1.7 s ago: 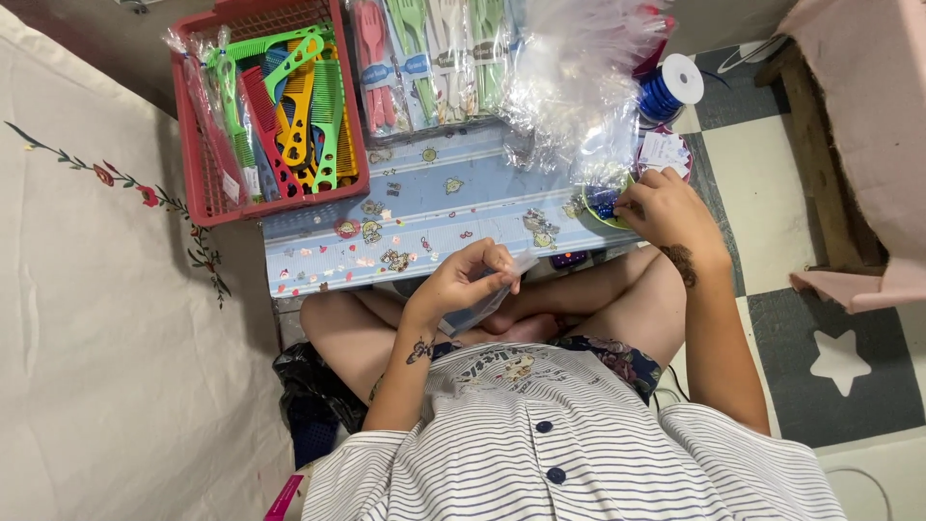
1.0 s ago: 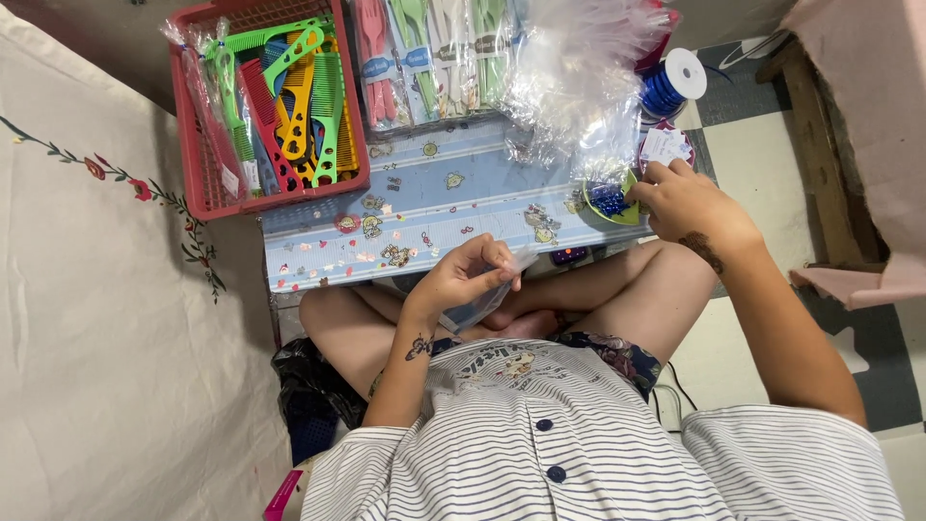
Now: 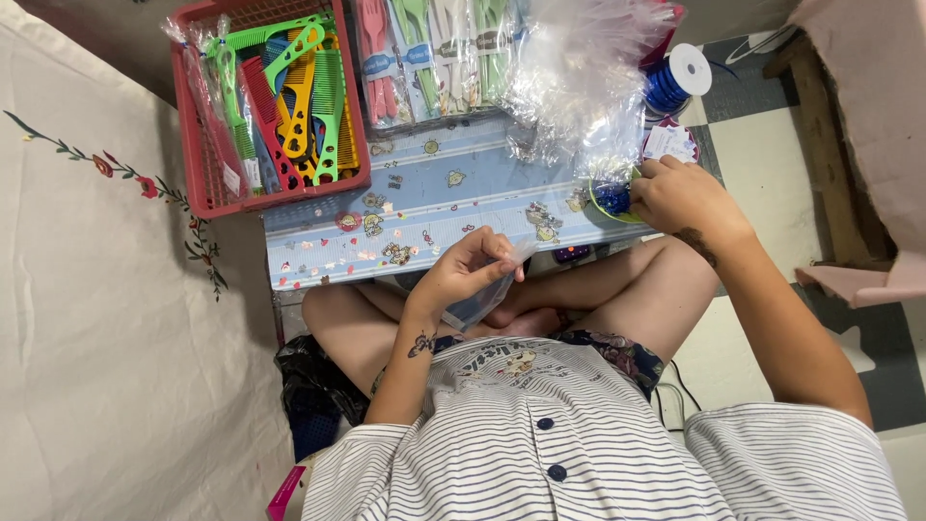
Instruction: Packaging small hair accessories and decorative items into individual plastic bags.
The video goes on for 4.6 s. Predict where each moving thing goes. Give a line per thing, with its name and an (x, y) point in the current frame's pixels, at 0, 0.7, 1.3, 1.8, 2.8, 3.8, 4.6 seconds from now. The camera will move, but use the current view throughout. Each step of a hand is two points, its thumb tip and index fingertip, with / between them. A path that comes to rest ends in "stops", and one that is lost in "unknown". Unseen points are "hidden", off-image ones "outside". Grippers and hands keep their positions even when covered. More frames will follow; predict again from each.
blue comb in clear bag: (479, 304) (483, 300) (482, 301) (482, 300) (500, 277) (489, 290) (499, 301)
blue twist tie: hidden hidden hidden hidden (568, 225) (540, 252) (538, 255)
left hand: (509, 267)/(495, 264) (510, 265)/(503, 260) (510, 265)/(503, 260) (510, 264)/(500, 259) (531, 237)/(522, 236) (533, 253)/(528, 239) (530, 257)/(541, 239)
right hand: (634, 209)/(642, 194) (647, 203)/(647, 191) (648, 209)/(645, 196) (648, 207)/(650, 201) (556, 227)/(564, 231) (554, 251)/(545, 243) (566, 251)/(566, 257)

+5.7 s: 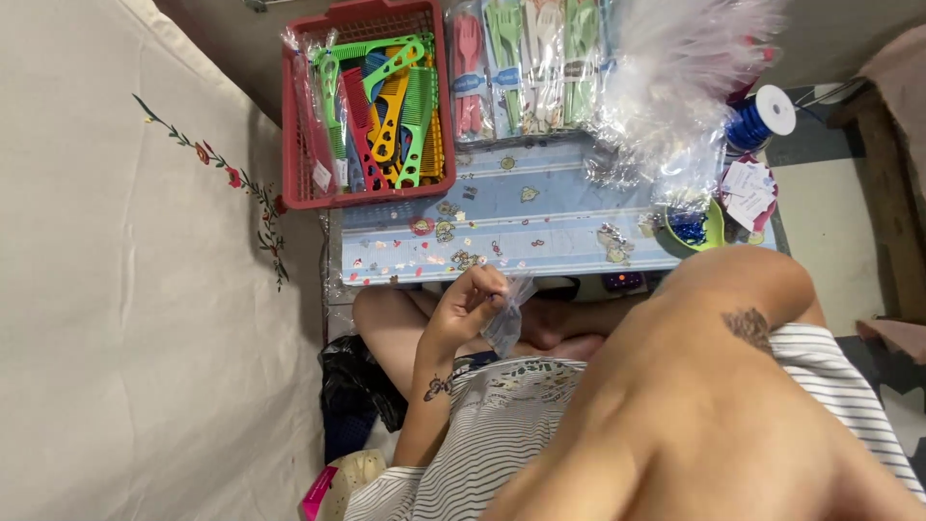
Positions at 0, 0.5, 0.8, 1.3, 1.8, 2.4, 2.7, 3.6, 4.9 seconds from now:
blue comb in clear bag: (505, 321) (480, 313) (505, 308) (559, 304) (582, 281) (563, 293) (561, 295) (583, 239) (568, 290)
blue twist tie: hidden hidden hidden hidden (612, 251) (610, 242) (618, 246) (611, 234) (637, 236)
left hand: (504, 302)/(501, 298) (471, 299)/(469, 296) (499, 290)/(499, 288) (567, 274)/(568, 269) (610, 274)/(610, 260) (598, 240)/(596, 243) (608, 244)/(612, 248) (597, 238)/(604, 233) (631, 247)/(633, 243)

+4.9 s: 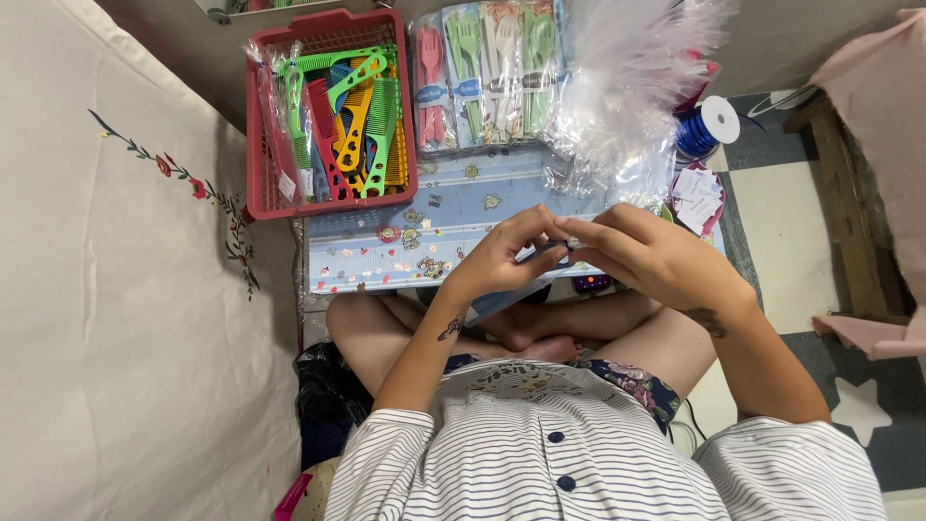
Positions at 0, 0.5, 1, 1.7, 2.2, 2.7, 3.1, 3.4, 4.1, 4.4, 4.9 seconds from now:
blue comb in clear bag: (503, 297) (510, 296) (555, 262) (513, 298) (512, 304) (508, 313) (500, 319) (490, 319) (484, 322) (481, 323) (488, 337)
blue twist tie: (564, 243) (563, 240) (568, 246) (553, 232) (551, 222) (551, 229) (547, 236) (557, 253) (556, 262) (555, 266) (567, 284)
left hand: (564, 253)/(565, 249) (556, 245)/(562, 241) (553, 252)/(571, 255) (541, 241)/(553, 239) (541, 236)/(541, 234) (549, 241)/(541, 244) (550, 246)/(535, 242) (554, 264)/(542, 260) (561, 308)/(574, 290) (546, 277)/(545, 261) (559, 291)/(553, 276)
right hand: (583, 252)/(569, 233) (583, 242)/(575, 246) (578, 243)/(580, 228) (563, 255)/(559, 235) (567, 239)/(555, 229) (578, 242)/(564, 237) (575, 238)/(570, 235) (590, 244)/(579, 246) (583, 285)/(584, 286) (606, 277)/(566, 252) (604, 286)/(586, 273)

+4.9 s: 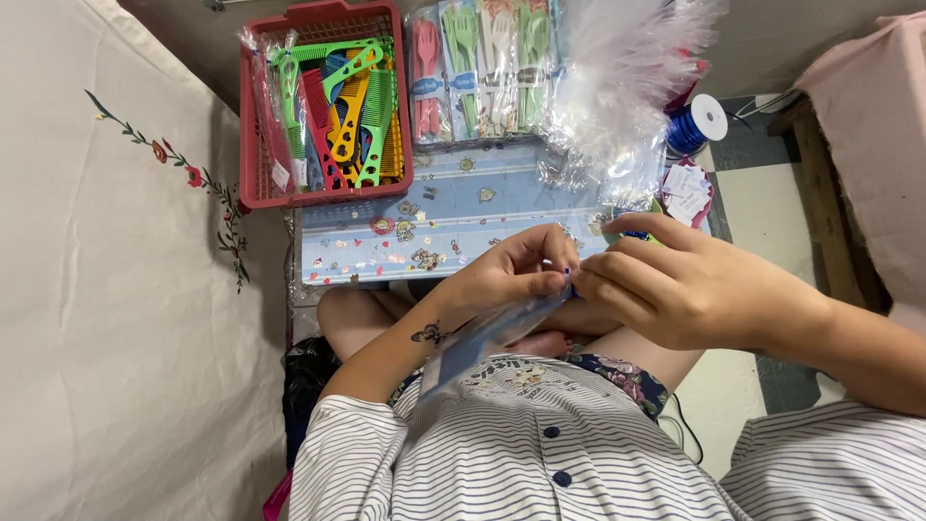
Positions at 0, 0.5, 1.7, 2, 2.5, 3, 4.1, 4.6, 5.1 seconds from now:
blue comb in clear bag: (489, 333) (484, 345) (477, 313) (502, 317) (507, 313) hidden (436, 284) (422, 301) (548, 296)
blue twist tie: (569, 281) (564, 294) (568, 268) (573, 255) (579, 251) hidden (546, 258) (544, 257) (563, 284)
left hand: (560, 288)/(555, 273) (555, 300)/(545, 284) (556, 278)/(557, 266) (562, 277)/(554, 256) (570, 275)/(551, 260) (564, 292)/(567, 294) (529, 271)/(543, 247) (518, 265)/(533, 246) (542, 299)/(547, 298)
right hand: (606, 284)/(588, 270) (577, 299)/(577, 286) (581, 261)/(581, 252) (603, 265)/(586, 245) (607, 264)/(594, 235) (608, 286)/(598, 270) (574, 257)/(576, 235) (553, 260)/(549, 247) (573, 283)/(559, 281)

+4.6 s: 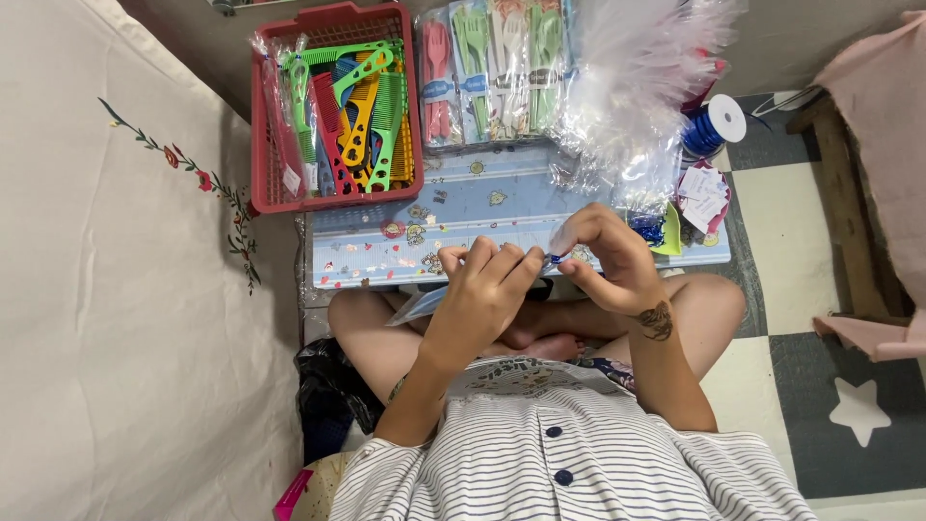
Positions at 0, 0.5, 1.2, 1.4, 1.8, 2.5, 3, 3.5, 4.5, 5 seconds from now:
blue comb in clear bag: (431, 302) (559, 297) (342, 192) (270, 104) (312, 124) (320, 132) stops
blue twist tie: (554, 259) (574, 286) (305, 106) outside hidden hidden hidden hidden hidden hidden
clear plastic bag: hidden hidden hidden hidden hidden (652, 195) (548, 267) (523, 290) (473, 336) (463, 316)
left hand: (528, 267)/(543, 247) (553, 301)/(558, 300) (314, 133)/(341, 121) (224, 26)/(239, 30) (300, 128)/(282, 110) (507, 311)/(504, 285) (536, 257)/(575, 244) (513, 276)/(519, 270) (464, 336)/(464, 300) (453, 331)/(452, 315)
right hand: (564, 262)/(559, 249) (584, 285)/(570, 283) (556, 262)/(542, 251) (563, 280)/(550, 272) (599, 282)/(587, 271) (640, 220)/(643, 214) (570, 311)/(574, 311) (557, 308)/(563, 245) (476, 315)/(469, 286) (466, 308)/(467, 302)

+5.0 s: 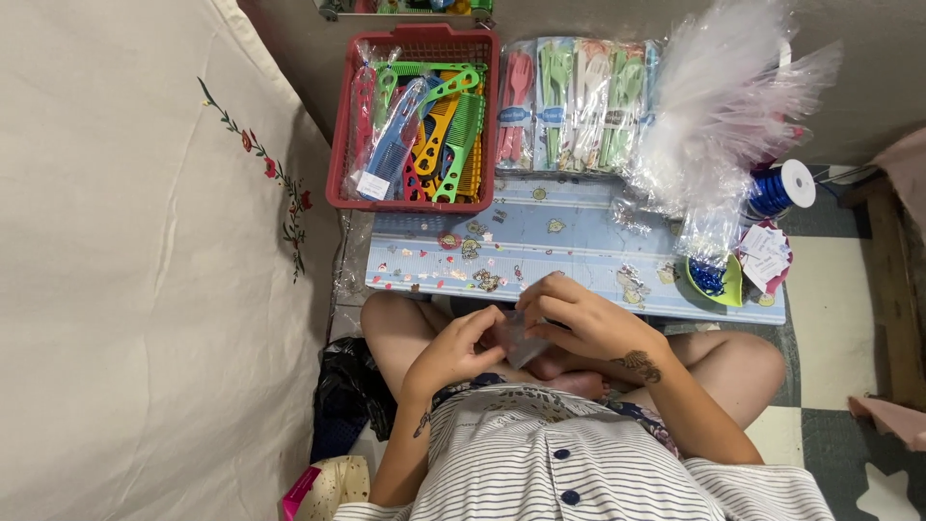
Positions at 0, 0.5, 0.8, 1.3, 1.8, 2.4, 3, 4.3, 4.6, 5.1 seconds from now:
clear plastic bag: (521, 339) (507, 348) (512, 359) (506, 358) (505, 333) (561, 287) (563, 321) (585, 314) (580, 327) (587, 317)
orange-yellow comb: (472, 168) (472, 168) (478, 166) (494, 162) (522, 156) (686, 148) (713, 187) (646, 260) (619, 279) (609, 296)
green comb: (460, 145) (460, 145) (460, 145) (443, 129) (473, 143) stops
left hand: (504, 351)/(507, 336) (501, 350)/(483, 359) (509, 360)/(492, 363) (501, 361)/(488, 364) (499, 324)/(500, 317) (572, 273)/(577, 263) (596, 277)/(594, 264) (620, 291)/(614, 266) (623, 287)/(621, 258) (613, 290)/(617, 211)
right hand: (528, 331)/(531, 326) (498, 204)/(500, 197) (463, 180)/(458, 185) (460, 163)/(451, 156) (575, 93)/(566, 60) (646, 250)/(644, 230) (632, 258)/(618, 254) (653, 260)/(650, 250) (655, 251)/(671, 220) (637, 276)/(634, 247)

